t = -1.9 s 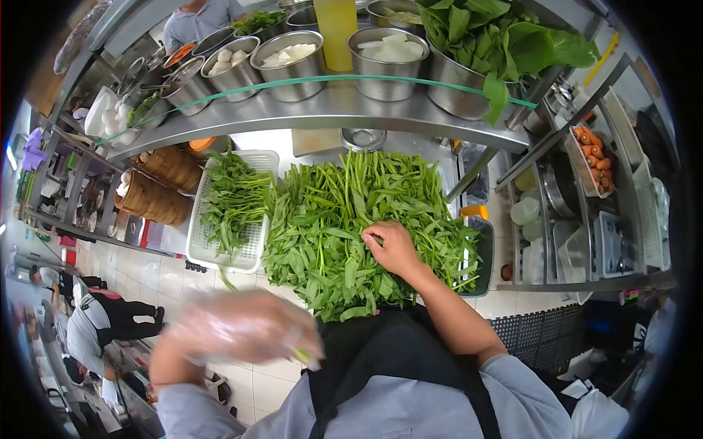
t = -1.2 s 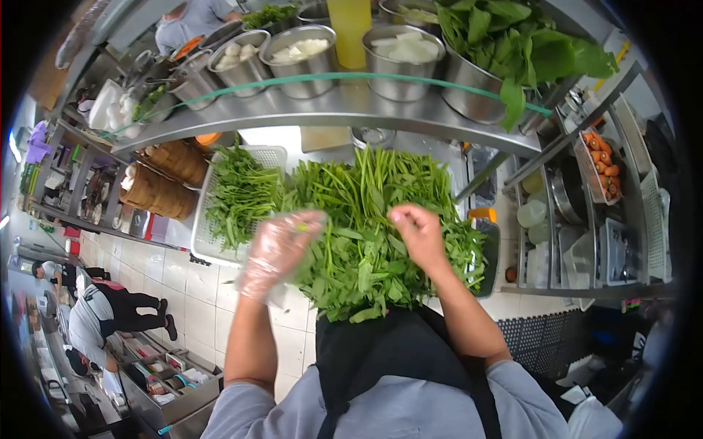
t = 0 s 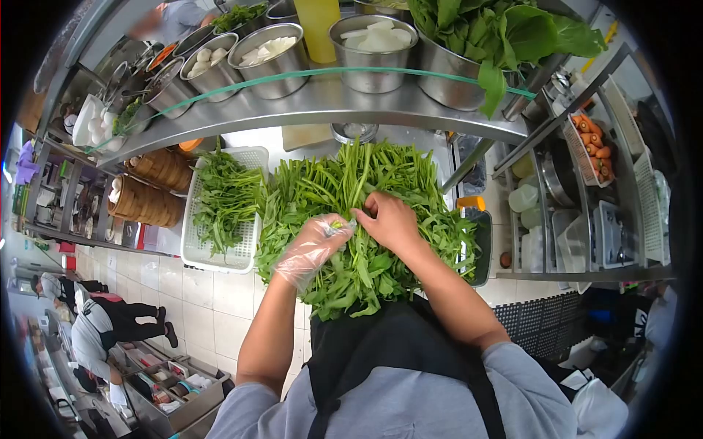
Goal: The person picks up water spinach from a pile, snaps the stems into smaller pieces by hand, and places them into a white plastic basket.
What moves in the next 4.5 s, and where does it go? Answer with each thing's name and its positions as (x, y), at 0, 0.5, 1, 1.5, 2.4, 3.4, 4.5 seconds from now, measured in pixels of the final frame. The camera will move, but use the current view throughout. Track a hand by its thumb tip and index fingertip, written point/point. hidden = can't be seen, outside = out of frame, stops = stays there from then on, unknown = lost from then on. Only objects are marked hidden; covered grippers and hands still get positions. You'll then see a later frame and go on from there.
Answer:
bunch of snapped water spinach pieces: (333, 228) (340, 236) (344, 253) (294, 235) (271, 229) (320, 217) (278, 208)
water spinach stalk: (358, 200) (375, 212) (409, 179) (416, 185) (431, 182) (392, 180) (432, 196)
left hand: (351, 228)/(346, 234) (366, 238)/(362, 230) (359, 252)/(355, 243) (328, 230)/(329, 205) (295, 225)/(295, 202) (346, 224)/(340, 226) (221, 161)/(235, 176)
right hand: (358, 211)/(369, 207) (376, 195)/(380, 177) (392, 193)/(391, 178) (420, 177)/(427, 145) (443, 169)/(451, 148) (408, 169)/(395, 170) (443, 173)/(440, 181)

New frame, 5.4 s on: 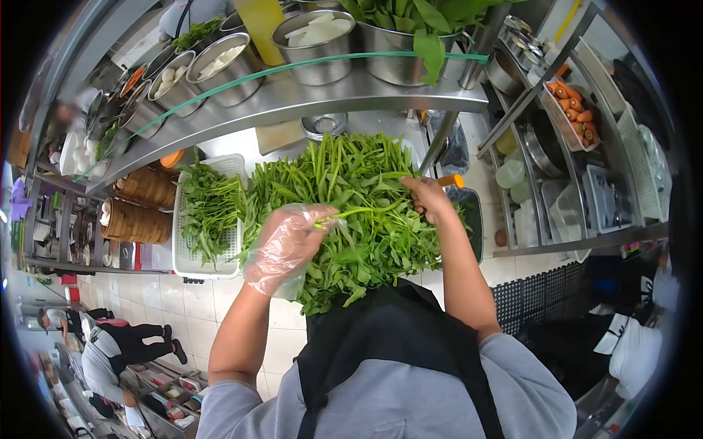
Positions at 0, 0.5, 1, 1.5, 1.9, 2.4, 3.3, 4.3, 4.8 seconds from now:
bunch of snapped water spinach pieces: (319, 225) (271, 198) (278, 215) (321, 200) (272, 207) (305, 220) (311, 232) (299, 198) (307, 212)
water spinach stalk: (387, 206) (384, 164) (385, 176) (376, 155) (389, 167) (398, 152) (361, 144) (348, 181) (392, 151)
water spinach stalk: hidden hidden hidden hidden hidden hidden (319, 174) (345, 156) (352, 182)
left hand: (329, 220)/(332, 210) (304, 184)/(305, 167) (295, 218)/(284, 194) (328, 188)/(332, 172) (258, 157)/(266, 168) (323, 209)/(307, 214) (309, 231)/(320, 217) (323, 199)/(317, 191) (321, 216)/(310, 207)
right hand: (403, 174)/(412, 182) (428, 146)/(421, 143) (424, 146)/(418, 159) (400, 120)/(388, 146) (390, 157)/(374, 176) (382, 149)/(387, 176) (324, 148)/(326, 150) (327, 186)/(320, 167) (361, 143)/(347, 140)

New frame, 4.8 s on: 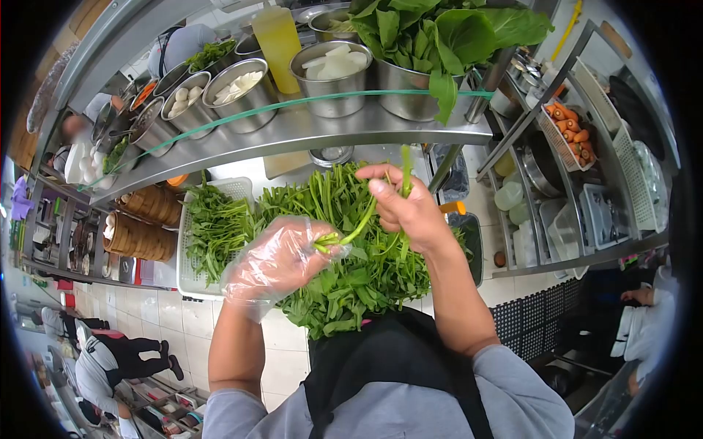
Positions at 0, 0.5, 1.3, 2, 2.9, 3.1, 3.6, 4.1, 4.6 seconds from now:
bunch of snapped water spinach pieces: (324, 243) (322, 241) (251, 221) (335, 234) (290, 236) (290, 233) (263, 204) (209, 194) (205, 171)
water spinach stalk: (405, 187) (413, 187) (516, 212) hidden hidden hidden hidden hidden hidden
water spinach stalk: (368, 215) (375, 210) (514, 215) hidden hidden hidden hidden hidden hidden
water spinach stalk: hidden hidden hidden (330, 205) (381, 201) (380, 208) (372, 231) (370, 240) (370, 240)
left hand: (338, 247)/(327, 238) (334, 249)/(333, 235) (263, 209)/(268, 215) (347, 239)/(334, 232) (310, 238)/(306, 233) (315, 234)/(316, 229) (279, 205)/(267, 179) (210, 190)/(203, 156) (193, 170)/(194, 131)
right hand: (377, 179)/(362, 174) (384, 179)/(369, 191) (510, 204)/(509, 204) (350, 209)/(354, 201) (416, 169)/(402, 173) (405, 175)/(397, 181) (376, 209)/(374, 214) (373, 217)/(370, 222) (372, 216)/(371, 221)

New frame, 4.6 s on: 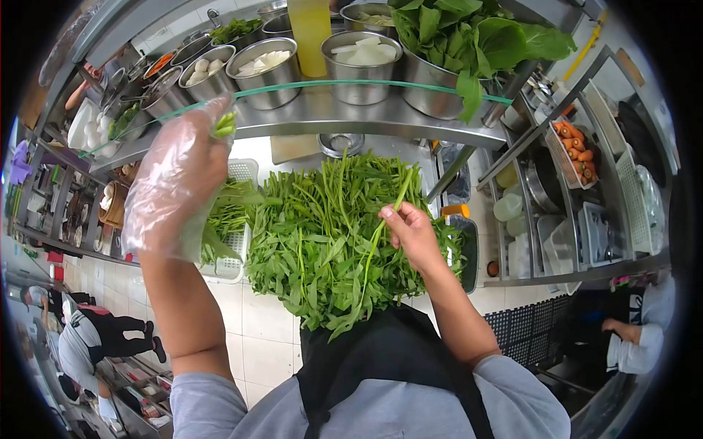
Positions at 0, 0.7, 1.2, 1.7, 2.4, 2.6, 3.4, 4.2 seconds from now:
bunch of snapped water spinach pieces: (225, 137) (249, 139) (359, 234) (361, 229) (350, 217) (335, 210) (278, 163) (363, 195)
water spinach stalk: (379, 230) (390, 227) (378, 221) (384, 223) (383, 207) (393, 192) (386, 183) (394, 177)
left hand: (213, 135)/(220, 94) (241, 140)/(248, 92) (350, 235)/(348, 229) (371, 233)/(367, 229) (357, 212)/(350, 203) (350, 213)/(344, 203) (298, 166)/(304, 161) (369, 209)/(360, 198)
right hand: (384, 207)/(381, 212) (406, 192)/(392, 206) (391, 185)/(379, 198) (384, 191)/(376, 196) (396, 183)/(394, 193) (411, 179)/(406, 179) (398, 167)/(391, 172) (384, 183)/(377, 184)

